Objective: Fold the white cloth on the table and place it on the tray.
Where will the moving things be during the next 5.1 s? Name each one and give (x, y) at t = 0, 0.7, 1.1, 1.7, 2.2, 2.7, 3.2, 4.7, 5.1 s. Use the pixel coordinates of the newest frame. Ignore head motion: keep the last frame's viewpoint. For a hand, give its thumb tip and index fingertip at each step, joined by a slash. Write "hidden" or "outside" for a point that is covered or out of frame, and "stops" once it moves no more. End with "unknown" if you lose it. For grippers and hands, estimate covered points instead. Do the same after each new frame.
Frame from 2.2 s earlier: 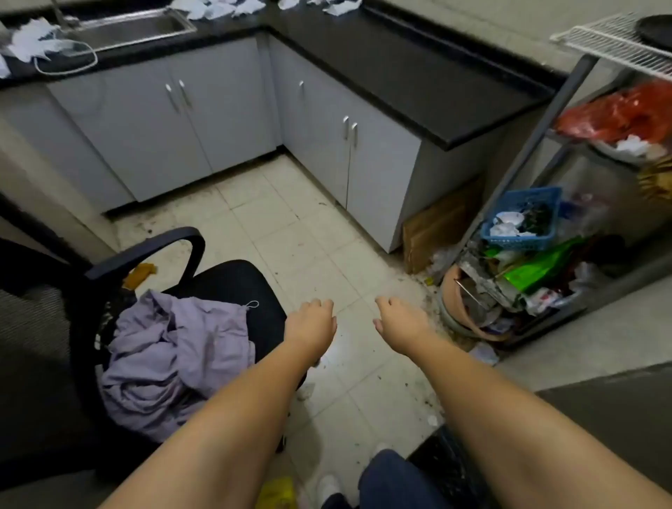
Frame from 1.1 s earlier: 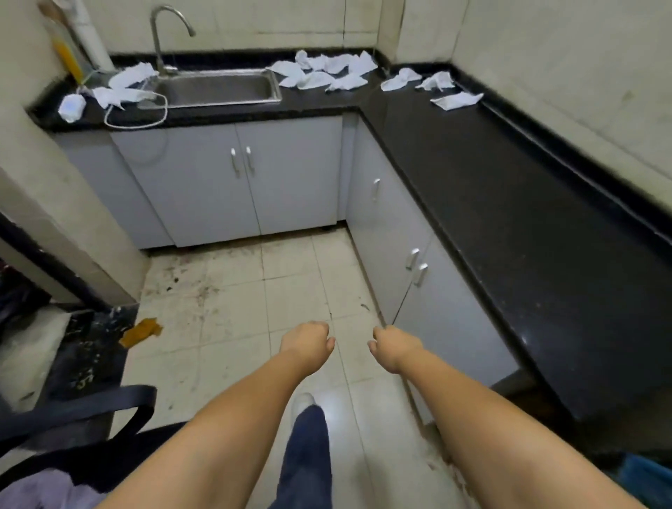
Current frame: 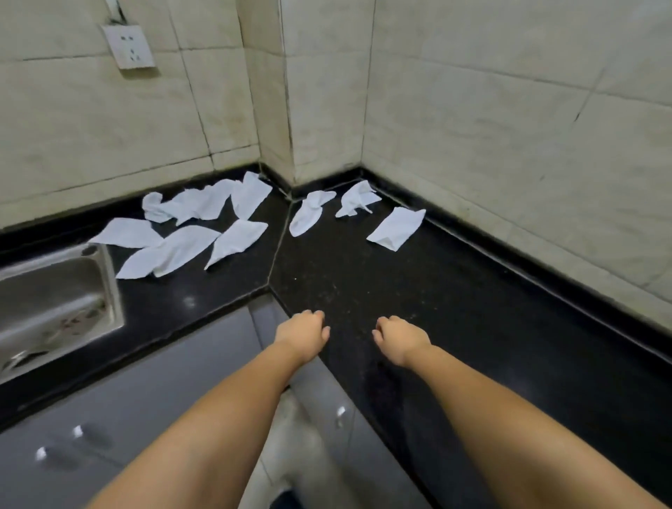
white cloth: (397, 228) (395, 224) (400, 227) (419, 234) (437, 233) (440, 237) (414, 294) (414, 287) (425, 282)
left hand: (328, 323)/(319, 322) (377, 235)/(380, 232) (387, 237)/(389, 240) (412, 193)/(412, 199) (408, 185)/(407, 189) (404, 210)/(406, 211) (381, 273)/(381, 274) (376, 263)/(388, 261) (424, 260)/(428, 261)
right hand: (374, 328)/(380, 328) (390, 240)/(397, 239) (396, 244)/(398, 246) (443, 220)/(445, 222) (496, 215)/(492, 222) (490, 250)/(485, 245) (462, 315)/(460, 313) (376, 285)/(378, 288) (435, 283)/(435, 282)

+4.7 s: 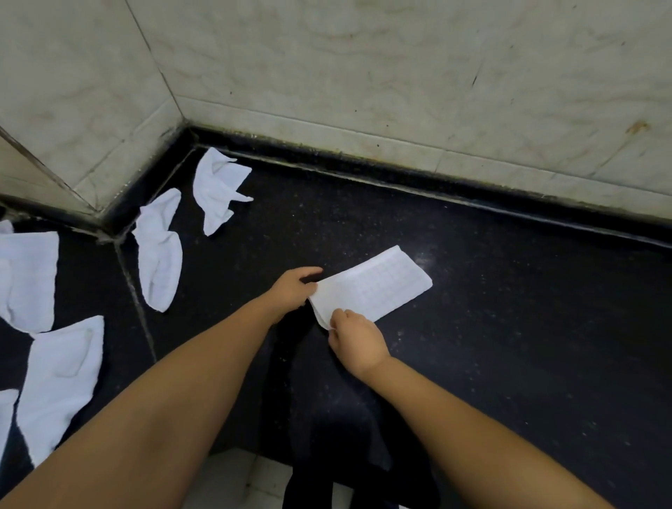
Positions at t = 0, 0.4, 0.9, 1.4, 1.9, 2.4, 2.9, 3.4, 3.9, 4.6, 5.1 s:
white cloth: (373, 287) (387, 274) (400, 283) (390, 281) (392, 269) (454, 275) (648, 460) outside hidden hidden outside
left hand: (313, 285)/(323, 270) (376, 256)/(380, 253) (397, 249)/(384, 250) (361, 266)/(342, 272) (367, 261)/(364, 264) (422, 251)/(427, 251) (633, 389)/(632, 407) outside unknown
right hand: (336, 323)/(338, 323) (407, 282)/(405, 281) (433, 284)/(438, 285) (406, 257)/(416, 255) (406, 259)/(409, 264) (477, 246)/(461, 253) outside outside unknown

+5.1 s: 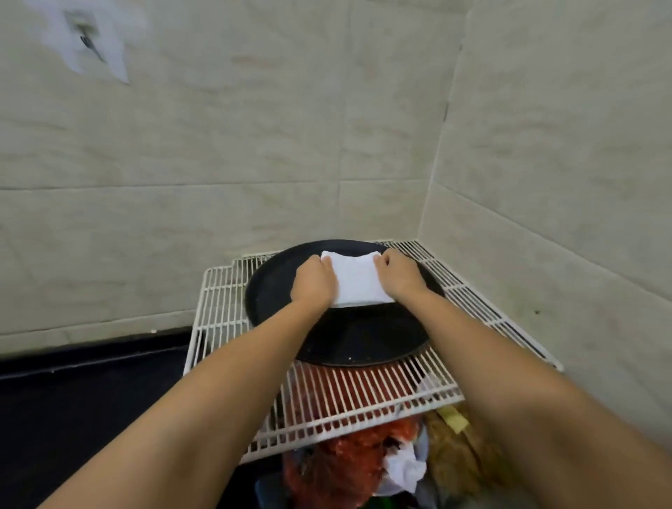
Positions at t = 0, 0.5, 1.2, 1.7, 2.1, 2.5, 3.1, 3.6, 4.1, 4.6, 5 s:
white cloth: (356, 279) (344, 292) (354, 288) hidden hidden hidden hidden hidden hidden hidden hidden
left hand: (322, 255)/(325, 270) (310, 281)/(305, 279) (200, 285)/(190, 276) unknown
right hand: (378, 254)/(378, 269) (362, 269)/(365, 271) (242, 265)/(247, 250) outside unknown

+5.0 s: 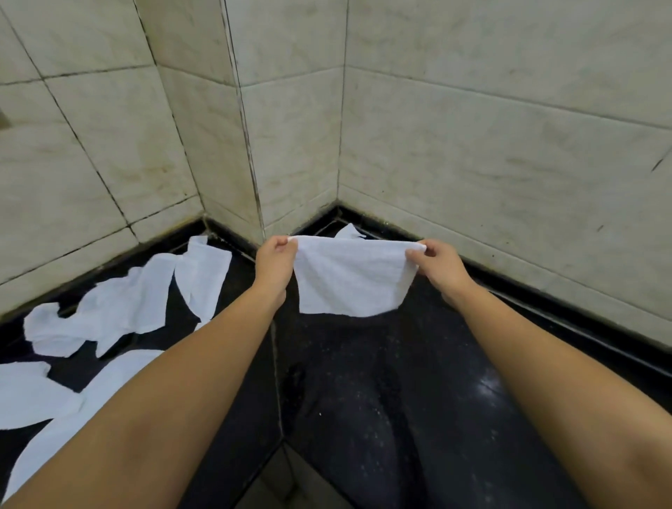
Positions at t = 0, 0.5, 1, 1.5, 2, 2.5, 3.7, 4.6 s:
white cloth: (353, 275) (357, 358) (358, 348) (355, 350) (351, 349) (364, 340) (376, 344) (439, 341)
left hand: (294, 241)/(298, 243) (306, 366)/(308, 372) (308, 320)/(308, 324) (307, 328)/(308, 322) (296, 339)/(299, 332) (337, 322)/(346, 318) (356, 328)/(335, 334) (412, 324)/(423, 318)
right hand: (407, 250)/(405, 254) (413, 370)/(416, 373) (404, 327)/(411, 332) (389, 325)/(391, 314) (298, 383)/(310, 369) (355, 356)/(359, 361) (387, 326)/(400, 325) (466, 317)/(443, 333)

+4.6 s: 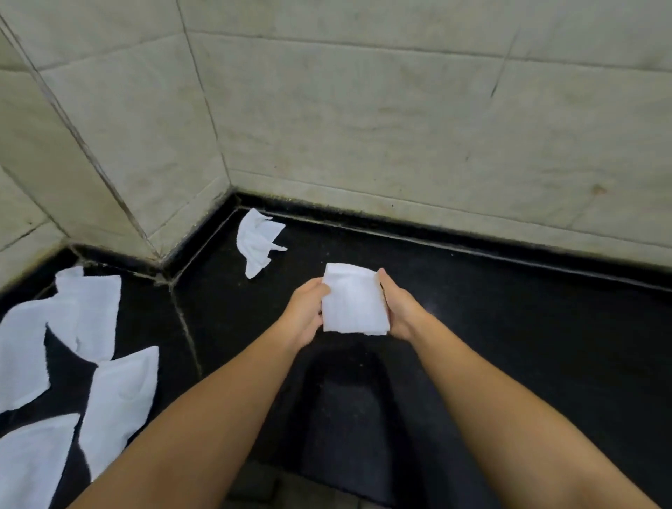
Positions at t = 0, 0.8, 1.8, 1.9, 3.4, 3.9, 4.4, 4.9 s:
white cloth: (355, 300) outside hidden hidden outside outside hidden hidden
left hand: (329, 292)/(338, 284) outside unknown
right hand: (376, 270)/(361, 291) outside unknown

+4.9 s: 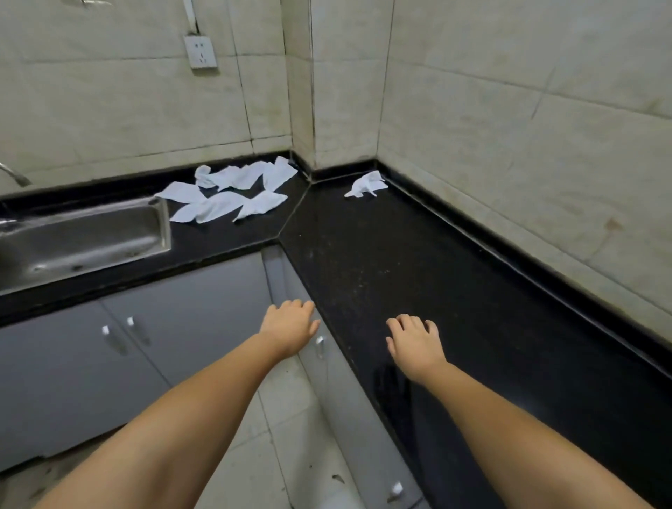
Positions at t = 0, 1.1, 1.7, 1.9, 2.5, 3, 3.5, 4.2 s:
white cloth: (366, 185) (366, 185) (366, 185) (366, 183) (356, 176) (361, 173) (349, 205) (358, 222)
left hand: (318, 316)/(308, 308) (315, 199)/(313, 200) (355, 199)/(355, 195) (348, 191)/(353, 191) (332, 158)/(334, 161) (340, 143)/(343, 147) (324, 199)/(324, 204) (334, 200)/(332, 203)
right hand: (388, 335)/(389, 322) (347, 207)/(354, 206) (370, 196)/(375, 195) (376, 191)/(378, 192) (391, 163)/(391, 166) (401, 152)/(399, 154) (381, 220)/(376, 217) (391, 214)/(392, 218)

